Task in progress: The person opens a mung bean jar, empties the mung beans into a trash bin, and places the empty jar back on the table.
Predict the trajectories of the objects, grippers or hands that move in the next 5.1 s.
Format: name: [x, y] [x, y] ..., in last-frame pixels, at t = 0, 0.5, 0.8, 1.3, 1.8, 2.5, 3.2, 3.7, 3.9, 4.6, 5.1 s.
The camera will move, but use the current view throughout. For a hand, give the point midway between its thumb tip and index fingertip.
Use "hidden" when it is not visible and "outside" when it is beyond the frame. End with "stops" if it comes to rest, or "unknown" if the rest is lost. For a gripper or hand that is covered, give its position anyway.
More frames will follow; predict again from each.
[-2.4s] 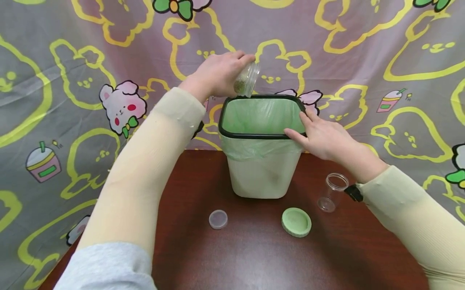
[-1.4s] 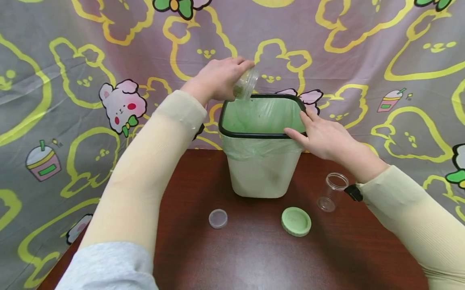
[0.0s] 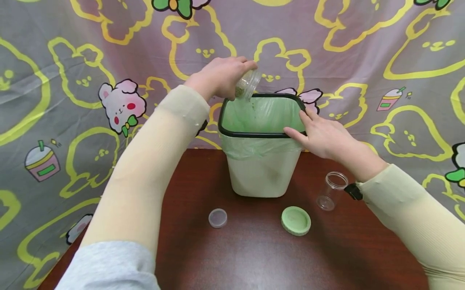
short clear plastic jar: [246, 84] [245, 85] [245, 82] [241, 85] [242, 79] [245, 80] [243, 82] [242, 80] [247, 74] [246, 82] [244, 81]
left hand: [246, 80] [245, 81] [245, 78] [240, 81] [244, 75] [245, 76] [244, 77] [243, 75] [247, 69] [247, 72] [242, 72]

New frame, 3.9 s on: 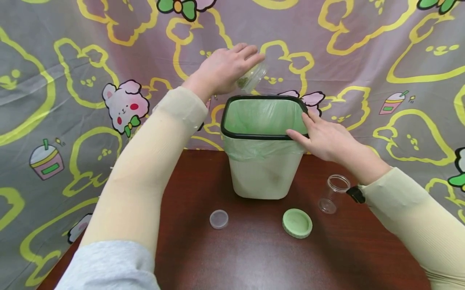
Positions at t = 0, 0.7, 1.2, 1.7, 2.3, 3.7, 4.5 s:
short clear plastic jar: [250, 76] [249, 83] [247, 83] [246, 84] [250, 84] [247, 86] [248, 88]

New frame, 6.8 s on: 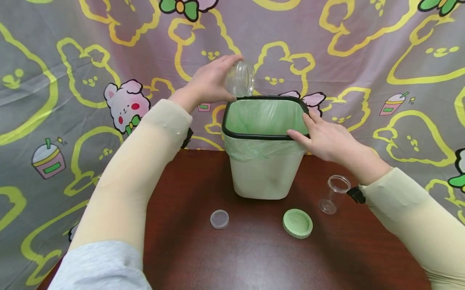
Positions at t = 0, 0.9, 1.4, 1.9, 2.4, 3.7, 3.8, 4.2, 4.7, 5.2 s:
short clear plastic jar: [238, 79] [222, 76] [213, 86] [198, 105] [188, 124] [186, 168] [184, 169] [182, 177] [184, 181] hidden
left hand: [239, 78] [226, 76] [216, 86] [199, 104] [190, 121] [186, 168] [185, 170] [182, 178] [183, 184] unknown

